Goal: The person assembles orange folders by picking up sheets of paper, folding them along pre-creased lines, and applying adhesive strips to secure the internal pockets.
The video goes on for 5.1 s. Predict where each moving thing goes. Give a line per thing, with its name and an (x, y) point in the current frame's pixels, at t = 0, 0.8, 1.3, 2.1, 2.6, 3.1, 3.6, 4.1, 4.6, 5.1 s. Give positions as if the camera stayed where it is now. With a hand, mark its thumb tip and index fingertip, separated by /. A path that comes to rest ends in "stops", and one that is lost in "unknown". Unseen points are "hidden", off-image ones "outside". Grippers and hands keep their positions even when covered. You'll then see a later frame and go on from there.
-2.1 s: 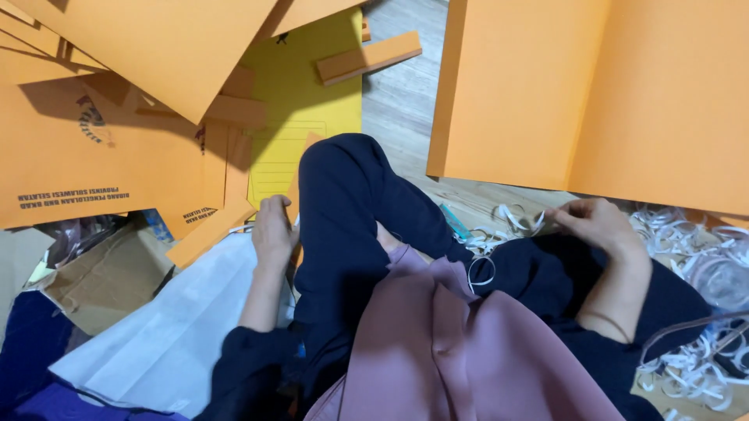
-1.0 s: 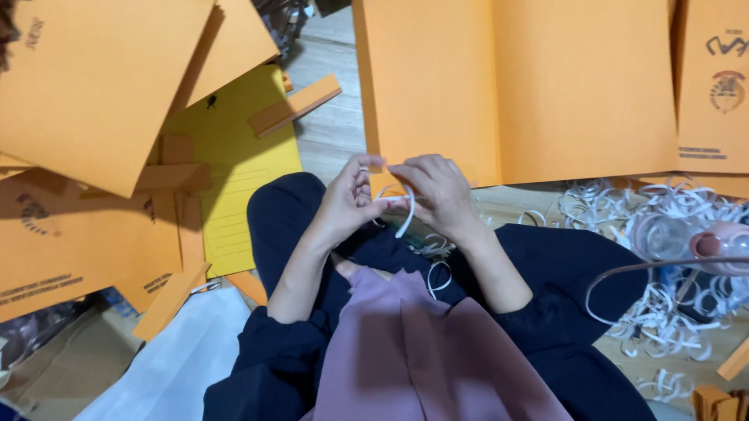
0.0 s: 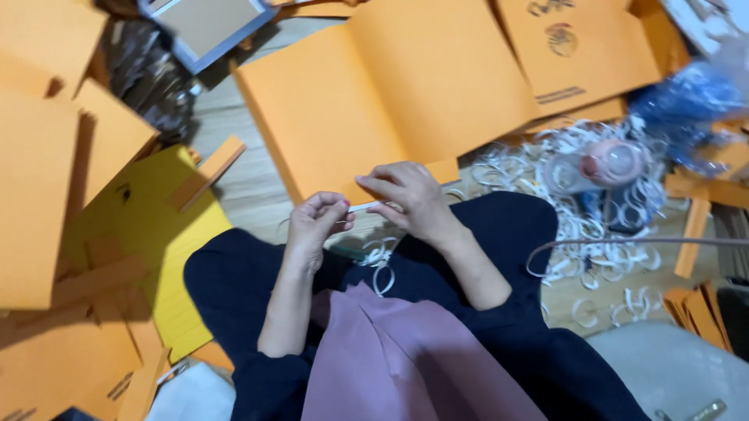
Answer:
orange adhesive paper strip: (404, 185) (388, 173) (378, 170) (373, 167) (393, 157) (379, 164) (394, 161) (288, 147) (353, 163) (379, 163)
left hand: (345, 203)/(344, 201) (374, 185)/(370, 183) (369, 182)/(367, 180) (371, 179)/(367, 177) (373, 178)/(370, 177) (376, 177)/(372, 176) (380, 177)/(377, 174) (252, 186)/(248, 186) (322, 193)/(317, 193) (386, 185)/(379, 181)
right hand: (365, 205)/(360, 180) (384, 198)/(381, 194) (380, 191)/(376, 189) (378, 189)/(377, 190) (393, 183)/(391, 181) (385, 187)/(382, 187) (401, 178)/(400, 180) (669, 146)/(669, 146) (466, 204)/(469, 182) (394, 188)/(392, 184)

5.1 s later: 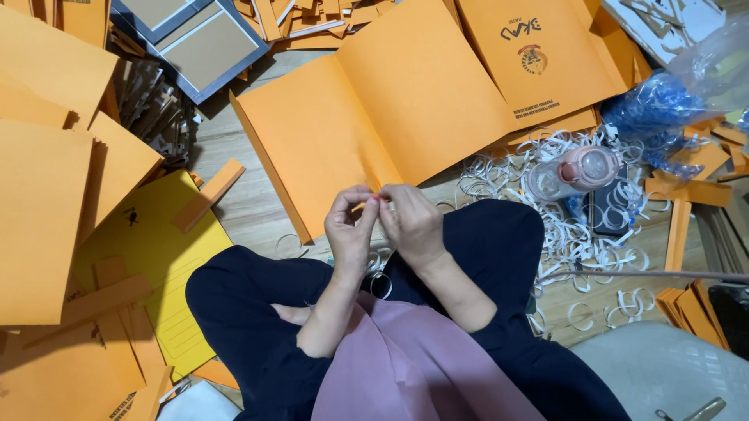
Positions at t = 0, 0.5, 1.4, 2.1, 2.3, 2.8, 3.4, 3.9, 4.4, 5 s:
orange adhesive paper strip: (367, 178) (361, 181) (350, 205) (350, 207) (349, 209) (354, 211) stops
left hand: (375, 198)/(369, 194) (316, 197)/(313, 196) (317, 223)/(308, 218) (314, 226)/(308, 229) (310, 229)/(306, 232) (319, 233)/(313, 233) (323, 233)/(317, 235) stops
right hand: (383, 199)/(380, 196) (417, 176)/(417, 174) (394, 189)/(397, 183) (389, 190)/(394, 183) (385, 194)/(389, 189) (389, 200)/(394, 197) (394, 199)/(400, 199) stops

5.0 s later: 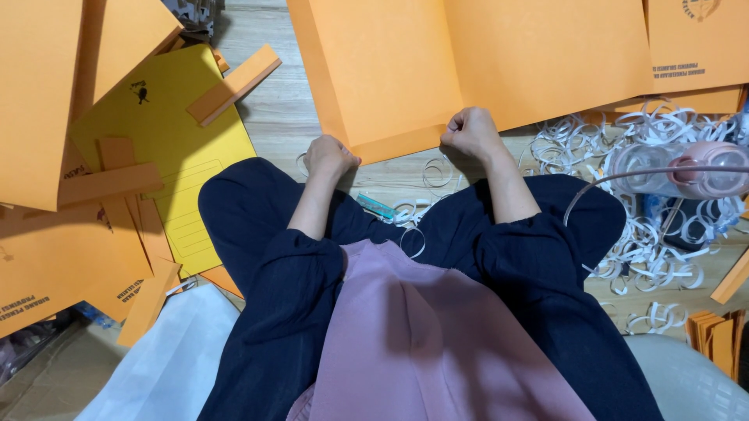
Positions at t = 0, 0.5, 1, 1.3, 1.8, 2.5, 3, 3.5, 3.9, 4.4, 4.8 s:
orange paper folder: (453, 53) (453, 53) (453, 53) (453, 53) (453, 53) (453, 53) (453, 53) (453, 53) (456, 30) (449, 33) (452, 24)
left hand: (358, 163)/(348, 159) (360, 163)/(348, 156) (355, 162)/(347, 158) (362, 146)/(365, 144) (387, 170)/(393, 149) (367, 174)/(364, 170) (366, 175)/(363, 161) (370, 174)/(362, 166) (344, 158)/(343, 149) (359, 158)/(354, 150) (292, 100)/(290, 92)
right hand: (444, 139)/(453, 140) (443, 140)/(453, 141) (442, 138)/(450, 139) (440, 138)/(449, 138) (422, 145)/(418, 134) (427, 157)/(430, 152) (431, 155)/(435, 150) (430, 155)/(435, 151) (437, 158)/(441, 151) (443, 155)/(443, 152) (442, 152)/(443, 151)

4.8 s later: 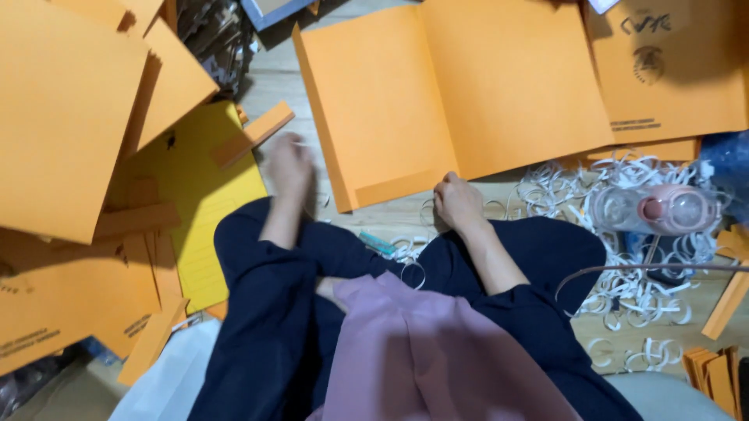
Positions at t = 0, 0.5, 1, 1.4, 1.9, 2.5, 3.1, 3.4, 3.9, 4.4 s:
orange paper folder: (441, 91) (435, 94) (441, 98) (459, 70) outside (458, 46) (464, 87) (467, 90) (479, 104) (349, 64)
left hand: (303, 152)/(302, 145) (332, 152)/(313, 149) (340, 139)/(336, 127) (338, 86)/(378, 50) (280, 81)/(93, 104) (317, 84)/(296, 63) (380, 143)/(333, 128) (377, 134)/(350, 121) (371, 128)/(354, 119) (289, 91)/(280, 95)
right hand: (436, 197)/(437, 196) (433, 193)/(434, 195) (433, 195)/(432, 194) (475, 78)/(547, 48) outside (626, 83)/(629, 78) (601, 115)/(615, 136) (602, 114)/(603, 115) (602, 139)/(609, 138) (496, 90)/(500, 78)

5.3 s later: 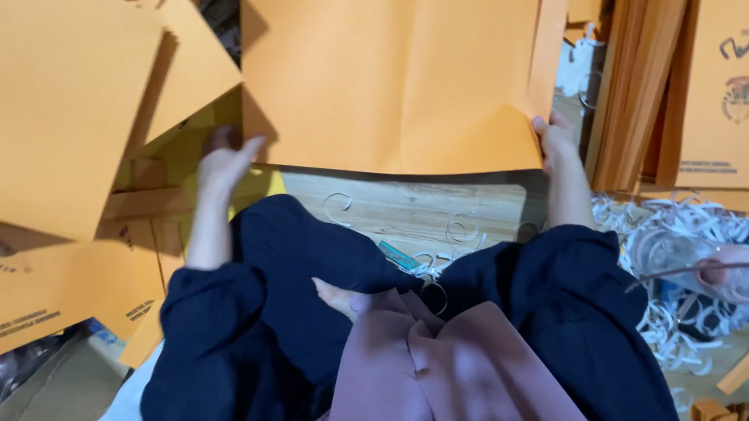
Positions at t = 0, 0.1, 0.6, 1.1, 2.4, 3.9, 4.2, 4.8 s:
orange paper folder: (404, 76) (412, 77) (398, 79) (448, 94) (349, 76) (364, 82) stops
orange adhesive paper strip: hidden hidden hidden (279, 127) (345, 276) (437, 207) (433, 195) (413, 201)
left hand: (263, 137)/(232, 127) (288, 129)/(274, 123) (337, 122)/(337, 110) (318, 119)/(322, 112) (335, 289)/(334, 294) (433, 226)/(407, 168) (405, 220)/(401, 214) (382, 216)/(373, 210)
right hand: (531, 115)/(539, 105) (538, 118)/(546, 108) (491, 139)/(530, 109) (411, 188)/(399, 169) (458, 166)/(471, 138) (455, 223)/(462, 219) (457, 217)/(461, 216) (480, 211)/(482, 207)

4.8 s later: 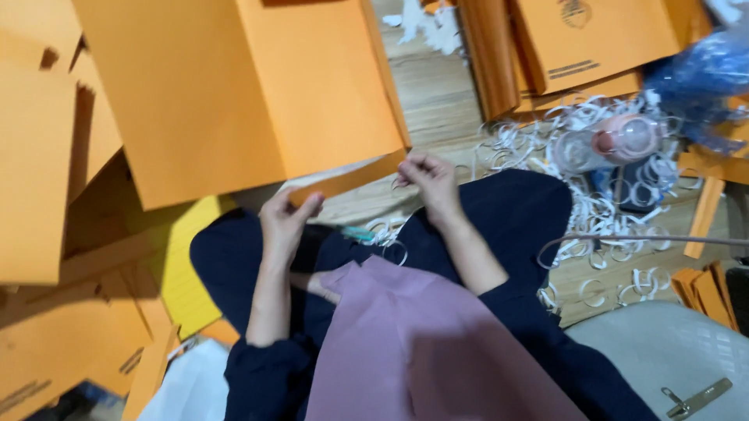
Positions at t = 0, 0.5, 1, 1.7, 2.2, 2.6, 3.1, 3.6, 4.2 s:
orange adhesive paper strip: (348, 179) (350, 158) (354, 148) (353, 161) stops
left hand: (320, 196)/(312, 194) (313, 172)/(305, 173) (320, 164)/(312, 160) (322, 175)/(315, 172) (323, 174)/(316, 173) (323, 174)/(315, 173) (323, 174)/(318, 171) (324, 173)/(318, 169) (323, 174)/(309, 167)
right hand: (402, 164)/(404, 161) (400, 149)/(405, 143) (394, 138)/(397, 136) (394, 155)/(398, 152) stops

